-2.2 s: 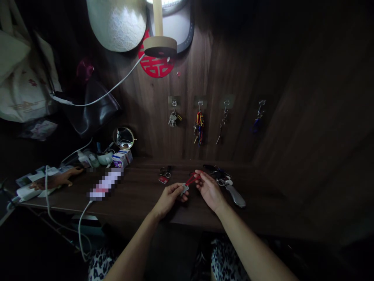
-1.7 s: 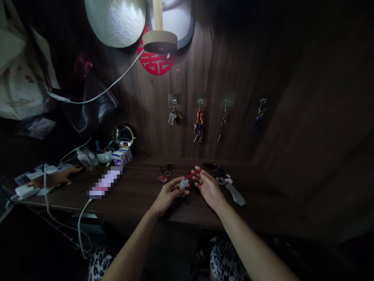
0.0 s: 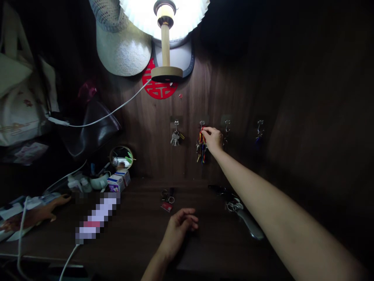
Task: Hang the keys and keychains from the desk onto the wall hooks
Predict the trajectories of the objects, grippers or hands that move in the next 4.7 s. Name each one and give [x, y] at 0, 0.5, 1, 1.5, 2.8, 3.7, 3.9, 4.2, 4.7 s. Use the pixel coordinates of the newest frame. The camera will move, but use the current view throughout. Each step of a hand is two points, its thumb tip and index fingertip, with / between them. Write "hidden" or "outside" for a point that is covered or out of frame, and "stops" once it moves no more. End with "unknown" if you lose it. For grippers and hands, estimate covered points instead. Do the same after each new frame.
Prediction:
key with a small black clip: [171, 196] [171, 196] [171, 196] [171, 196] [183, 188] [194, 205] [198, 205] [207, 200] [250, 175]
left hand: [194, 217]/[195, 212] [194, 216]/[195, 212] [194, 217]/[194, 213] [193, 216]/[192, 213] [181, 191]/[181, 193] [196, 206]/[190, 198] [199, 209]/[192, 201] [198, 209]/[192, 204] [200, 214]/[199, 212]
right hand: [202, 131]/[200, 130] [202, 139]/[202, 137] [206, 172]/[204, 171] [226, 203]/[221, 203] [227, 217]/[220, 219] [206, 207]/[200, 207] [199, 204]/[197, 208] [207, 198]/[206, 204] [250, 169]/[251, 171]

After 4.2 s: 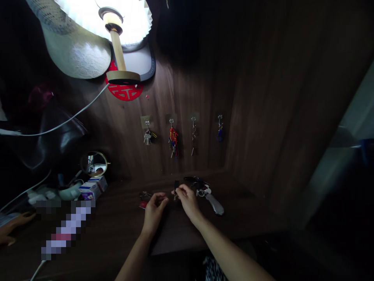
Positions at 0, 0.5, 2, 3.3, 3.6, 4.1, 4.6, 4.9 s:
key with a small black clip: [176, 190] [210, 162] [198, 135] [195, 131] [198, 131] [197, 132] [196, 133] [201, 130]
left hand: [169, 199]/[165, 196] [171, 203]/[171, 202] stops
right hand: [176, 188]/[176, 193] [210, 157]/[212, 159] [199, 130]/[199, 131] [196, 130]/[197, 129] [200, 129]/[201, 127] [192, 133]/[195, 132] [191, 132]/[193, 134] [196, 128]/[196, 130]

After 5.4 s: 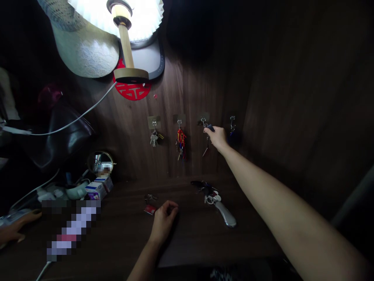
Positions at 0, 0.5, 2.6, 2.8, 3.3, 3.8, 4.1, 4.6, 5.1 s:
key with a small black clip: [211, 129] [235, 135] [204, 131] [204, 133] [203, 136] stops
long metal keychain with a red tag: [207, 140] [228, 147] [232, 144] stops
key ring with a red rectangular tag: [150, 206] [150, 206] [150, 206] [150, 206] [150, 206] [150, 206] [149, 206] [148, 207] [172, 205]
left hand: [176, 208]/[177, 209] [176, 208]/[177, 208] [175, 207]/[177, 208] [175, 207]/[177, 208] [175, 208]/[177, 209] [167, 201]/[168, 202] [148, 194]/[150, 195] [145, 200]/[147, 201] [171, 205]/[172, 207]
right hand: [204, 129]/[205, 133] [228, 134]/[228, 136] [205, 131]/[202, 135] [203, 138]/[201, 141] [204, 172]/[201, 171] [191, 208]/[186, 211] [192, 208]/[186, 212] [191, 208]/[186, 212] [187, 208]/[182, 205]

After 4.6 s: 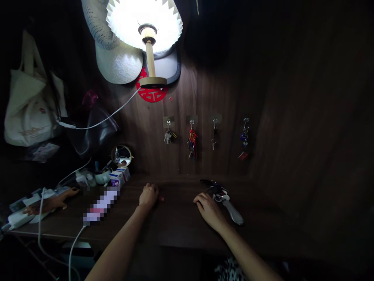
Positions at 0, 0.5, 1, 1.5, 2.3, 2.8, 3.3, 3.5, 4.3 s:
key ring with a red rectangular tag: [160, 197] [182, 197] [192, 197] [202, 198] [249, 148] [243, 148] [242, 150] [239, 149] [243, 149]
gray oblong keychain with rings: [232, 211] [232, 211] [232, 211] [232, 211] [232, 211] [232, 211] [232, 211] [232, 211] [224, 215]
left hand: [157, 190]/[159, 191] [180, 196]/[181, 199] [186, 202]/[189, 203] [152, 200]/[156, 199] [155, 201]/[157, 202] stops
right hand: [199, 202]/[194, 205] [196, 200]/[191, 198] [194, 204]/[191, 207] [211, 189]/[210, 190] [249, 134]/[254, 133] [243, 133]/[248, 131] [241, 145]/[247, 143] [237, 152]/[242, 150] [209, 198]/[205, 189]

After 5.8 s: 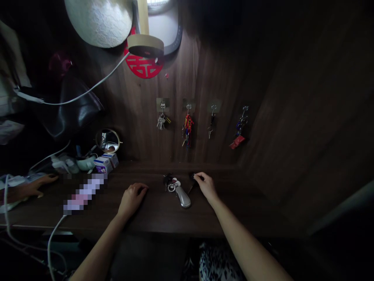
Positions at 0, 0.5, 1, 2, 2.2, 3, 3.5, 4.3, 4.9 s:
black car key with fob: [193, 179] [196, 184] [193, 186] [192, 185] [193, 186] [213, 138] [212, 126] stops
left hand: [146, 188]/[148, 189] [171, 184]/[174, 183] [188, 180]/[189, 181] [186, 180]/[188, 179] [187, 180]/[188, 181] [186, 179]/[186, 181] [187, 179]/[187, 181] [186, 179]/[186, 181] [164, 174]/[163, 172]
right hand: [194, 175]/[194, 177] [199, 173]/[198, 172] [193, 179]/[192, 179] [190, 179]/[188, 177] [191, 177]/[190, 177] [218, 129]/[215, 132] [215, 115]/[213, 119] [206, 166]/[205, 168] [197, 179]/[194, 182]

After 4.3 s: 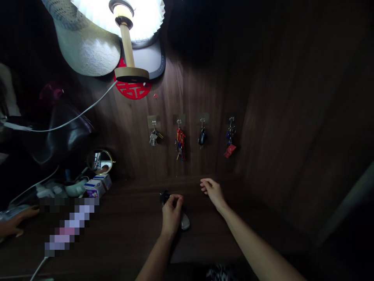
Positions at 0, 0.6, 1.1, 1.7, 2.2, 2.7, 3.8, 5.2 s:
dark key bunch: [165, 197] [165, 197] [164, 198] [161, 199] [168, 202] [170, 204] [173, 201] [206, 139]
left hand: [182, 197]/[183, 199] [159, 193]/[158, 191] [157, 201]/[162, 194] [156, 194]/[158, 198] [164, 197]/[164, 201] [168, 201]/[168, 203] [165, 199]/[165, 190] [162, 194]/[163, 196]
right hand: [202, 180]/[201, 182] [194, 195]/[191, 198] [193, 195]/[191, 198] [191, 194]/[188, 197] [171, 205]/[170, 189] [171, 204]/[168, 201] [175, 197]/[175, 198] [205, 130]/[205, 132]

